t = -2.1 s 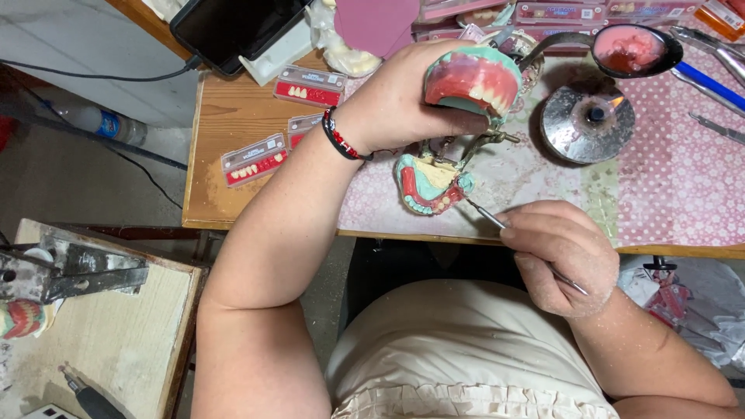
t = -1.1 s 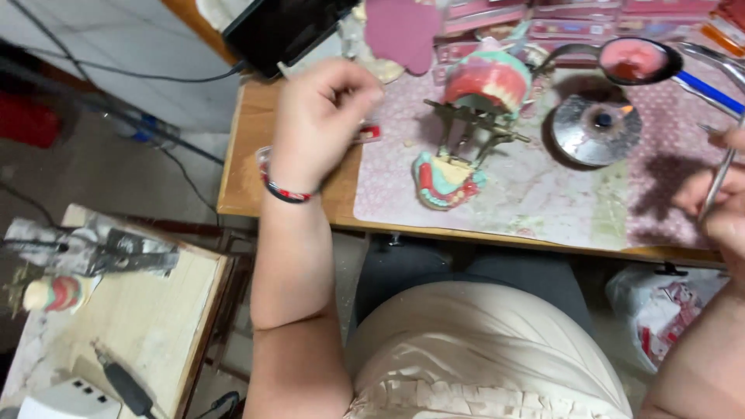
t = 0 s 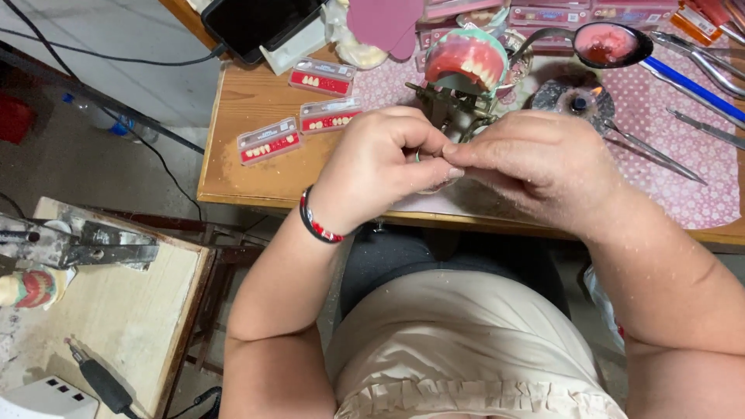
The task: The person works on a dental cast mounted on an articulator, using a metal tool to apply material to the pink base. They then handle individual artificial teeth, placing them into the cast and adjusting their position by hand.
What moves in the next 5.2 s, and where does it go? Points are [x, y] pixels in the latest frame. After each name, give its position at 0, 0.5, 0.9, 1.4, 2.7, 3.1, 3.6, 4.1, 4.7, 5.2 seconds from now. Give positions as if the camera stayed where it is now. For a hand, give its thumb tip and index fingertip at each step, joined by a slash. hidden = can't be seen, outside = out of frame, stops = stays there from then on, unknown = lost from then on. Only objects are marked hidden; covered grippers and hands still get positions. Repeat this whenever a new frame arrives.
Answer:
small artificial tooth: [448, 155] [459, 167] [450, 170] stops
left hand: [453, 169]/[450, 162] [433, 156]/[425, 139] [433, 178]/[428, 134] stops
right hand: [464, 172]/[452, 156] [463, 174]/[457, 167] [447, 169]/[442, 162] [446, 172]/[441, 166] [444, 169]/[439, 164] [444, 171]/[439, 165] [444, 167]/[438, 164] [447, 164]/[439, 164] [456, 170]/[441, 150] [432, 205]/[460, 138]

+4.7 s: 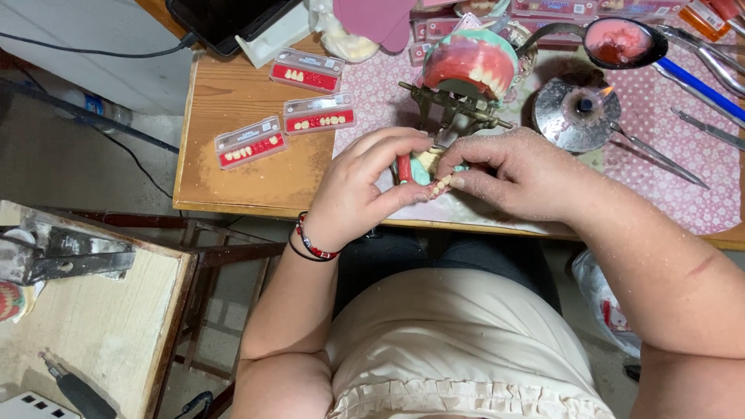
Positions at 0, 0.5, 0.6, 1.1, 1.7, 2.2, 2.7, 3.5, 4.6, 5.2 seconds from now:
articulator with dental casts: [453, 113] [449, 116] [454, 119] [463, 160] [466, 176] [460, 181] [458, 183] [467, 179] [457, 142] [451, 137]
left hand: [433, 193]/[428, 142] [430, 85]/[415, 10] [463, 50]/[464, 5] [473, 159]/[490, 82] [458, 272]/[481, 113] [466, 231]/[479, 138] [465, 227]/[479, 145] [467, 223]/[476, 128] [507, 87]/[513, 101] [499, 85]/[507, 102]
right hand: [457, 180]/[441, 158] [431, 216]/[461, 145] [427, 211]/[459, 153] [453, 218]/[471, 167] [459, 228]/[477, 178] [461, 230]/[475, 182] [458, 231]/[472, 183] [448, 224]/[487, 179] [433, 205]/[458, 168] [452, 197]/[442, 184]

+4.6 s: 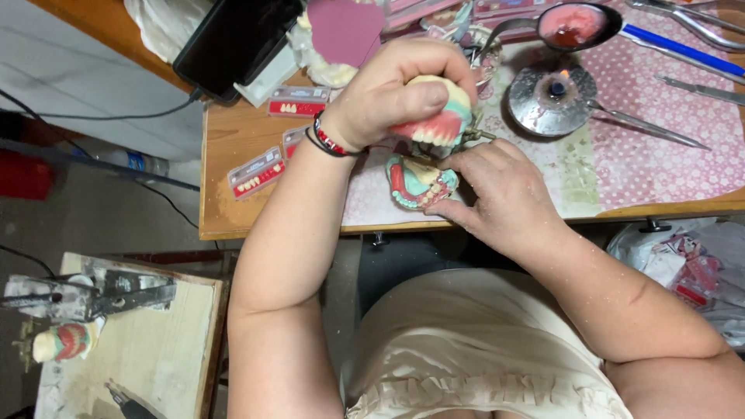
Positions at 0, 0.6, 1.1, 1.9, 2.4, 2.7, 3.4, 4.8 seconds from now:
articulator with dental casts: [431, 145] [425, 142] [411, 144] stops
left hand: [448, 92]/[471, 101] [444, 91]/[465, 102] [440, 94]/[458, 104] stops
right hand: [425, 207]/[444, 169] [441, 197]/[431, 186] [439, 191]/[439, 192] [443, 192]/[438, 190] [442, 183]/[435, 190] [441, 183]/[436, 191] [442, 184]/[434, 193] [439, 194]/[431, 193]

